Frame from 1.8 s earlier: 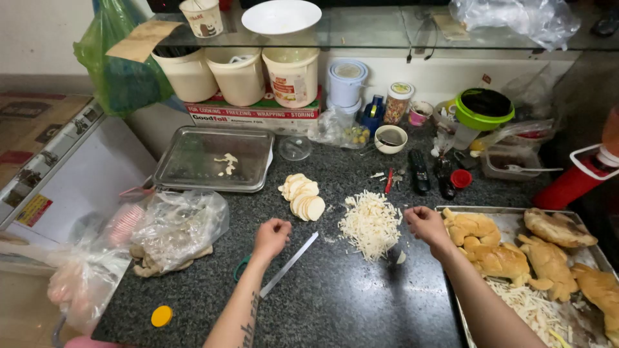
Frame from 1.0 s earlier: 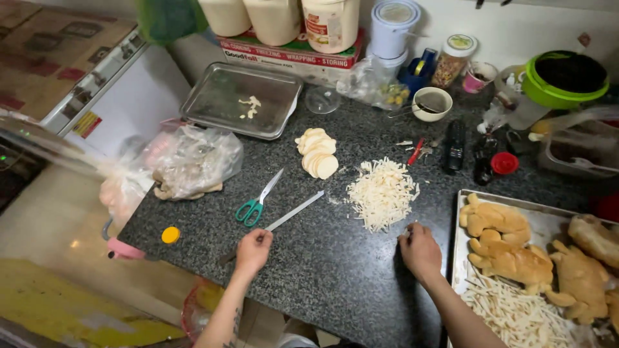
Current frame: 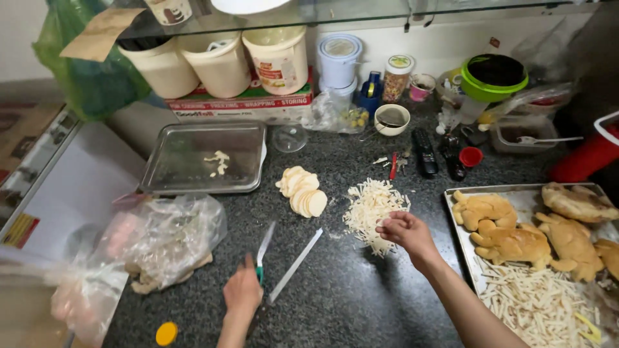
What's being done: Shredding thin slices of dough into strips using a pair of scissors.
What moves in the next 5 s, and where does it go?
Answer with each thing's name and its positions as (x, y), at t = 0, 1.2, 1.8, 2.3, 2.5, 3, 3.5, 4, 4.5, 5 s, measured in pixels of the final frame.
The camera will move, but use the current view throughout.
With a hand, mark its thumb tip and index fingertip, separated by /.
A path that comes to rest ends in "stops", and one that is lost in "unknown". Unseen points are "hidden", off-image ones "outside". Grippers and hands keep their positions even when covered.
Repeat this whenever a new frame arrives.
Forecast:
teal-handled scissors: (260, 259) (359, 253) stops
left hand: (250, 280)/(248, 258) (360, 268)/(356, 255) (363, 271)/(363, 259) (363, 270)/(364, 257) (362, 271)/(359, 257) (363, 273)/(364, 262) (366, 269)/(366, 260) (367, 272)/(364, 262) (369, 270)/(368, 263) (367, 272)/(362, 257)
right hand: (389, 223)/(389, 217) (380, 222)/(376, 219) (379, 220)/(379, 221) (380, 223)/(380, 226) (382, 220)/(381, 223) stops

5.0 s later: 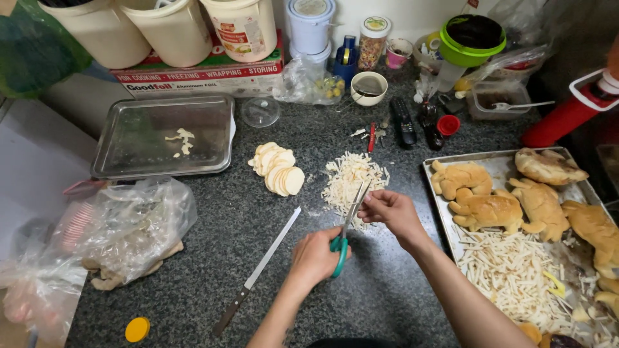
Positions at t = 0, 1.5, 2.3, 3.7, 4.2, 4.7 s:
left hand: (350, 253)/(345, 237) (350, 253)/(346, 249) (351, 254)/(346, 239) (350, 250)/(345, 248) (354, 254)/(349, 254) (351, 251)/(344, 251)

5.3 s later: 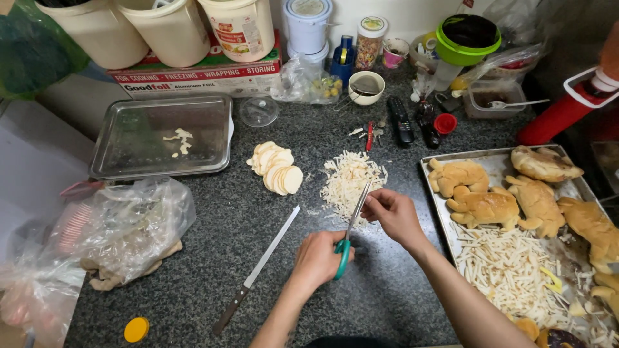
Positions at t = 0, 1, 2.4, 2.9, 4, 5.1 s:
teal-handled scissors: (348, 234) (332, 231) (311, 228) (347, 231) stops
round dough slice: hidden hidden (362, 188) (381, 204) stops
left hand: (349, 256)/(349, 244) (333, 249)/(333, 242) (318, 244)/(314, 231) (348, 251)/(343, 240) (345, 249)/(346, 243) (346, 250)/(344, 236)
right hand: (368, 199)/(364, 204) (371, 188)/(372, 182) (358, 187)/(358, 180) (373, 199)/(370, 200) stops

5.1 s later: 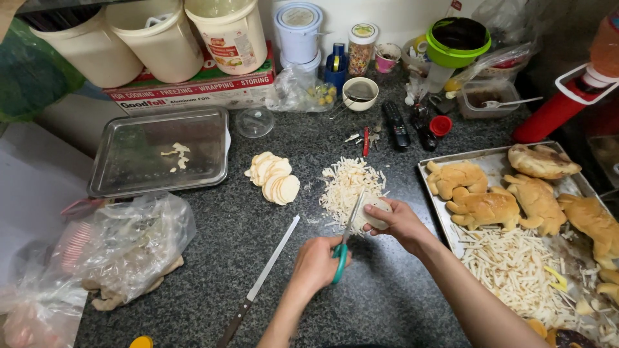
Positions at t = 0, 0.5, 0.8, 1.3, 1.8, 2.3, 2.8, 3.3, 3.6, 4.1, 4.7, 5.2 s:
left hand: (347, 259)/(345, 246) (348, 263)/(348, 256) (347, 264)/(347, 248) (344, 257)/(340, 243) (347, 264)/(347, 260) (345, 259)/(344, 252) (346, 263)/(346, 255) (346, 263)/(346, 245) (343, 257)/(340, 246) (345, 262)/(344, 257) (344, 259)/(340, 248) (348, 262)/(344, 253)

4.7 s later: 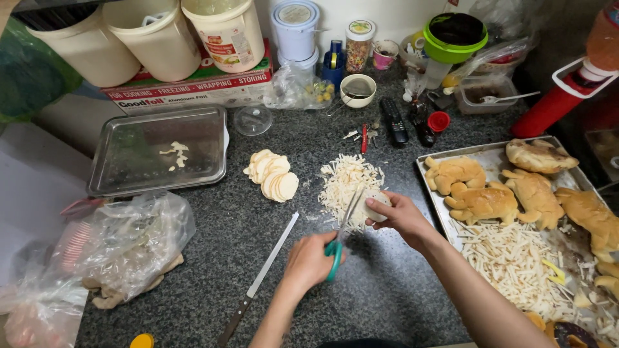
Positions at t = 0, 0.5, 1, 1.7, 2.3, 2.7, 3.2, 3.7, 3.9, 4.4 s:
left hand: (343, 255)/(339, 244) (347, 258)/(344, 249) (345, 255)/(344, 250) (345, 259)/(344, 242) (345, 254)/(340, 239) (345, 257)/(342, 256) (346, 259)/(346, 241) (343, 257)/(337, 239) (344, 257)/(340, 246) (343, 260)/(344, 244)

